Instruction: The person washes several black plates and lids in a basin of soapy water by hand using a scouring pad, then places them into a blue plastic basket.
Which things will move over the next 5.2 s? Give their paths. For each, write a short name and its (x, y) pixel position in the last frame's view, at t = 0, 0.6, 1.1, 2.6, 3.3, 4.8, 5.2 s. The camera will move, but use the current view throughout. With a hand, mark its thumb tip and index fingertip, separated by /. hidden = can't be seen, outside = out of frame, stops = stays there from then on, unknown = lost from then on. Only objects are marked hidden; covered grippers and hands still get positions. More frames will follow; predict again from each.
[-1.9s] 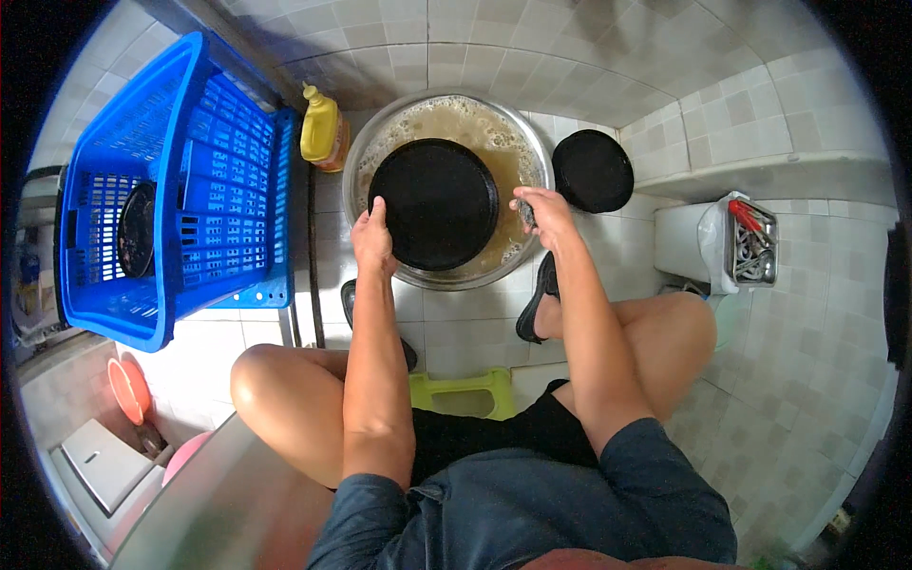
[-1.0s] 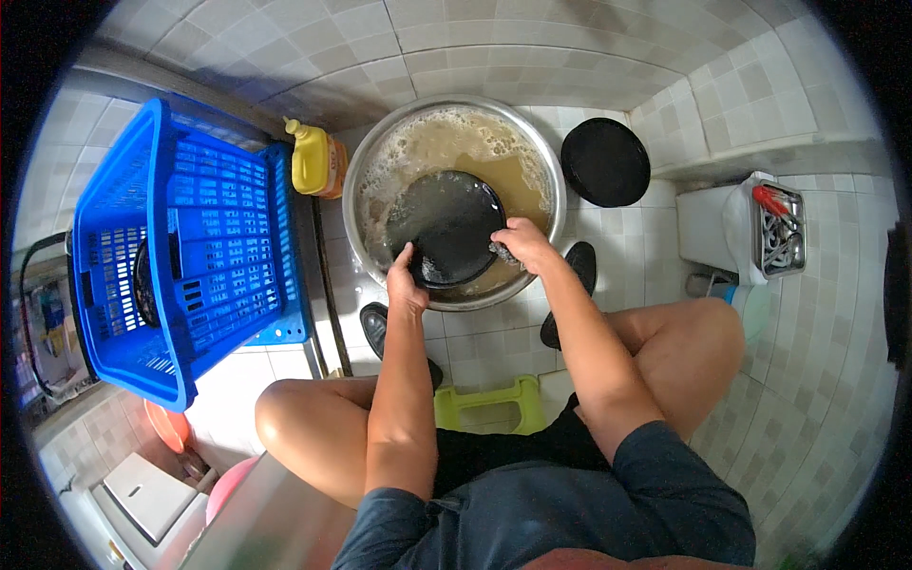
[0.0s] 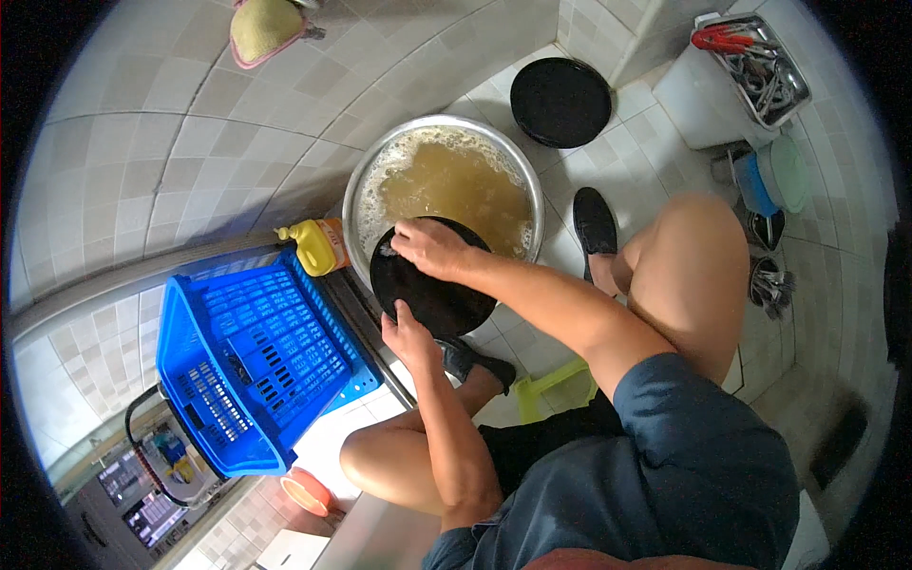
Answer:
round black plate: (435, 279) (409, 270) (444, 274) (451, 270) (443, 269) (490, 240) (479, 208)
steel wool scouring pad: (390, 247) (445, 241) (405, 249) (403, 290) (449, 231) (521, 221) (522, 200)
left hand: (399, 300)/(401, 296) (383, 302)/(379, 303) (414, 297)/(417, 292) (427, 295)/(420, 283) (424, 296)/(416, 286) (435, 262)/(447, 262) (478, 252)/(458, 248)
right hand: (402, 248)/(405, 247) (456, 262)/(455, 258) (415, 239)/(410, 237) (405, 278)/(407, 274) (458, 229)/(455, 227) (510, 226)/(512, 223) (512, 201)/(520, 200)

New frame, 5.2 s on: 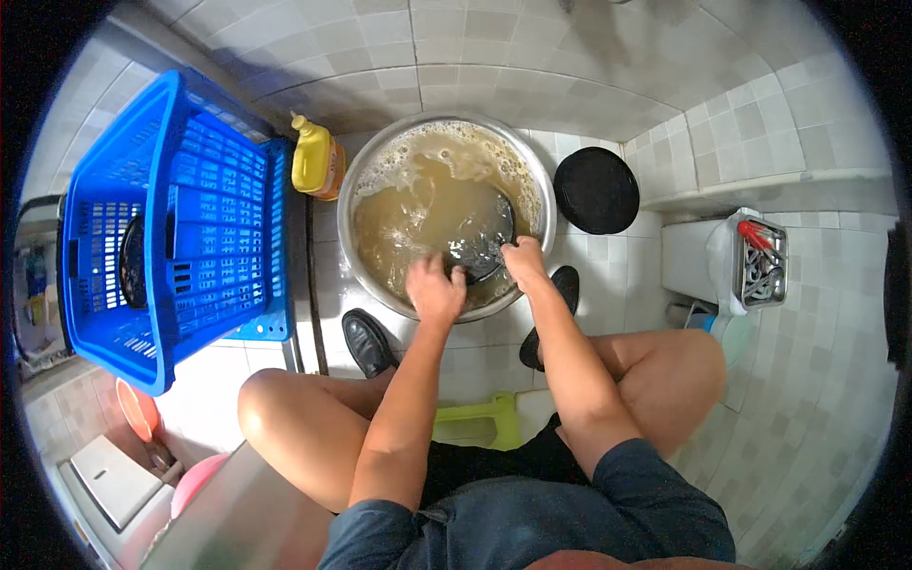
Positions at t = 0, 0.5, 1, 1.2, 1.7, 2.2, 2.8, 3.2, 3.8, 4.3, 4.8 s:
round black plate: (473, 232) (453, 221) (389, 241) (390, 243) (400, 251) (411, 256) (421, 266) (421, 257) (417, 251) (418, 247) (434, 252)
steel wool scouring pad: (509, 248) (468, 244) (456, 235) (426, 258) (415, 244) (394, 226) (387, 241) (444, 258) (397, 248) stops
left hand: (456, 271)/(437, 256) (450, 268)/(440, 247) (391, 259)/(378, 250) (392, 269)/(376, 259) (399, 264)/(378, 256) (413, 278)/(395, 251) (397, 269)/(397, 257) (392, 262)/(398, 261) (364, 267)/(396, 253) (359, 275)/(394, 257) (370, 270)/(407, 254)
right hand: (501, 244)/(505, 247) (466, 219)/(471, 236) (457, 244)/(462, 235) (426, 262)/(426, 250) (428, 245)/(428, 238) (405, 239)/(397, 232) (397, 241)/(395, 234) (458, 269)/(456, 262) (412, 262)/(408, 255) (373, 242)/(373, 236) (402, 259)/(404, 251)

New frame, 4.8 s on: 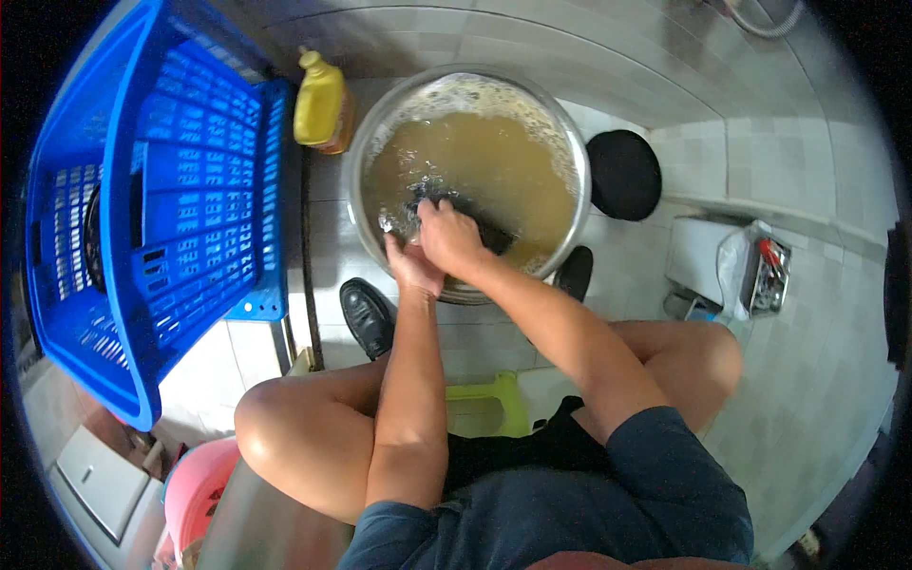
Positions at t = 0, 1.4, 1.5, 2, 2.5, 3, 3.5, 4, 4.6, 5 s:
round black plate: (463, 218) (445, 214) (447, 217) (452, 226) (457, 238) (436, 215) (460, 229) (452, 226) (468, 238) (444, 215)
steel wool scouring pad: (418, 211) (455, 226) (499, 220) (480, 197) (464, 190) (491, 209) (464, 178) (464, 214) (425, 208) (478, 214)
left hand: (388, 232)/(431, 217) (431, 231)/(438, 217) (438, 237)/(438, 220) (427, 254)/(420, 230) (438, 276)/(428, 246) (424, 265)/(410, 235) (447, 276)/(435, 245) (436, 266)/(426, 237) (447, 272)/(441, 245) (427, 260)/(417, 227)
right hand: (429, 223)/(431, 213) (476, 242)/(479, 235) (492, 233)/(496, 226) (470, 215)/(470, 207) (465, 208)/(470, 199) (488, 226)/(490, 217) (469, 202)/(475, 198) (459, 231)/(463, 226) (441, 219)/(445, 209) (481, 219)/(486, 219)

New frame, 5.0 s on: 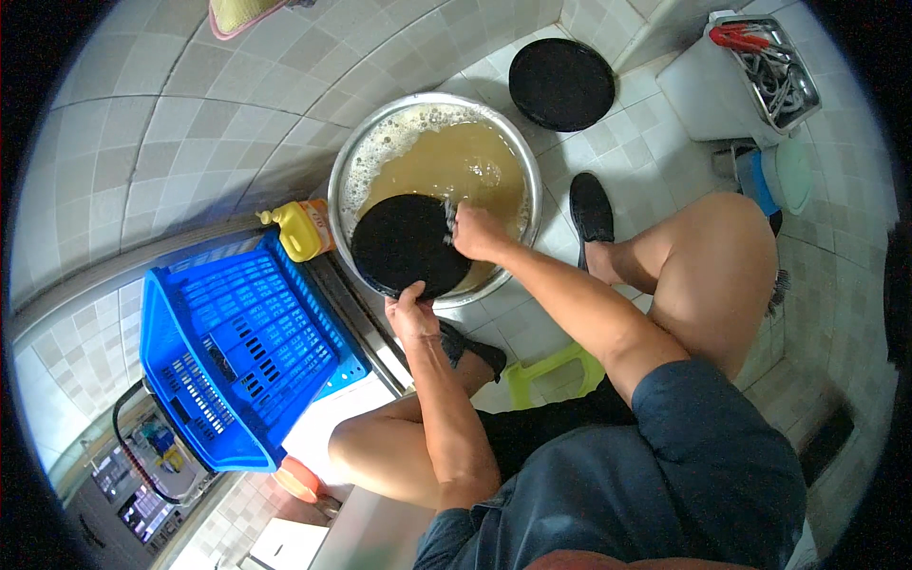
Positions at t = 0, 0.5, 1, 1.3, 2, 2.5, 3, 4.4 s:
round black plate: (412, 247) (440, 247) (435, 248) (431, 233) (445, 242) (437, 236) (405, 234) (473, 212)
steel wool scouring pad: (450, 221) (433, 188) (449, 193) (466, 195) (473, 207) (459, 214) (461, 256) hidden
left hand: (419, 286)/(400, 267) (439, 289)/(422, 266) (433, 283)/(417, 265) (425, 257)/(420, 249) (420, 240)/(435, 235) (421, 254)/(415, 246) (399, 271)/(383, 259) (373, 305)/(377, 302)
right hand: (454, 224)/(461, 219) (437, 198)/(443, 194) (460, 202)/(459, 197) (471, 192)/(475, 187) (472, 206)/(477, 200) (473, 204)/(461, 207) (442, 210)/(453, 249) (518, 204)/(536, 194)

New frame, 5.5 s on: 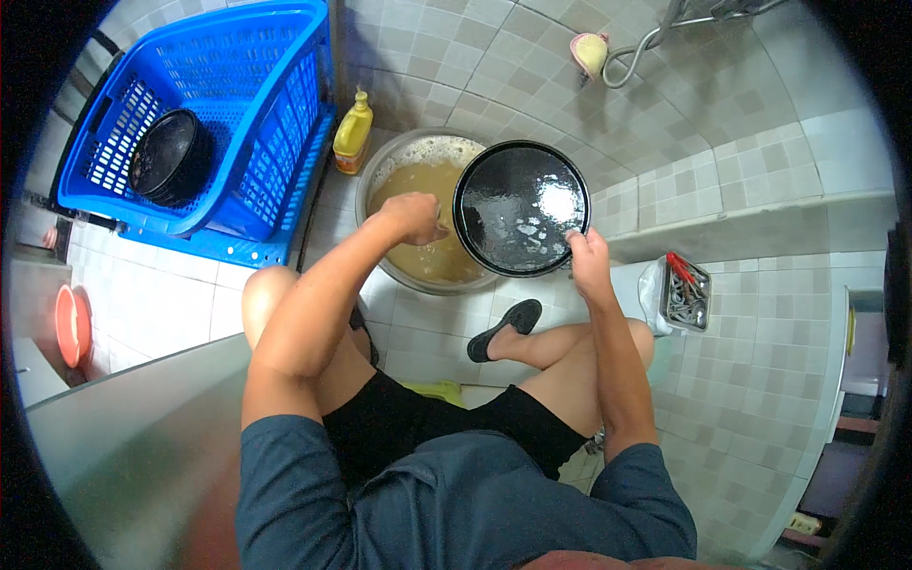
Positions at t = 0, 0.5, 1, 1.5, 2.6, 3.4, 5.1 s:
round black plate: (522, 208) (524, 189) (520, 213) (529, 237) (559, 239) (559, 226) (559, 226)
steel wool scouring pad: (574, 271) (570, 259) (561, 272) hidden (542, 262) (525, 238) (451, 260)
left hand: (438, 231)/(426, 222) (476, 221)/(468, 215) (421, 154)/(430, 161) (439, 174)/(430, 164) (433, 217)/(424, 203) (395, 235)/(383, 237) (397, 229)/(385, 232)
right hand: (571, 231)/(563, 231) (575, 221)/(566, 206) (562, 238)/(556, 244) (557, 249)/(561, 255) (559, 259)/(555, 262) (529, 227)/(526, 226) (455, 257)/(460, 252)

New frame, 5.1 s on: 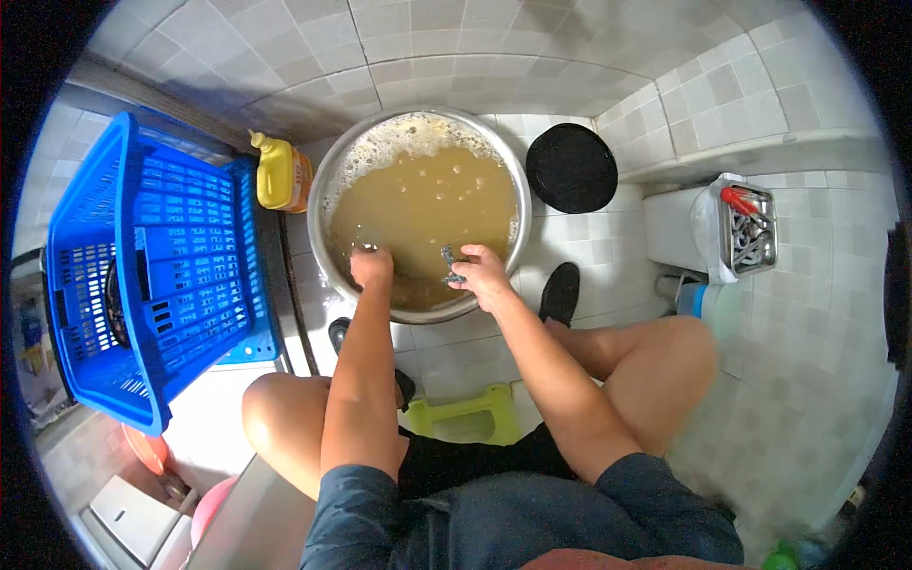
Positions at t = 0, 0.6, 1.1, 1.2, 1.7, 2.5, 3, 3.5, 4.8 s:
steel wool scouring pad: (452, 266) (415, 248) (384, 259) (389, 250) (377, 242) (383, 241) (392, 271) (406, 280) (421, 210)
round black plate: hidden (396, 244) (397, 258) (413, 257) (401, 250) (406, 242) (396, 255) (396, 248) (407, 254)
left hand: (383, 247)/(372, 253) (390, 271)/(385, 258) (397, 280)/(391, 263) (403, 279)/(396, 262) (387, 277)/(389, 268) (400, 280)/(396, 254) (386, 275)/(393, 258) (399, 276)/(393, 260) (383, 292)/(373, 275)
right hand: (454, 265)/(460, 251) (424, 263)/(421, 245) (398, 263)/(389, 254) (398, 248)/(391, 241) (386, 259)/(384, 258) (387, 248)/(386, 245) (409, 276)/(407, 276) (419, 279)/(414, 275) (428, 216)/(426, 213)

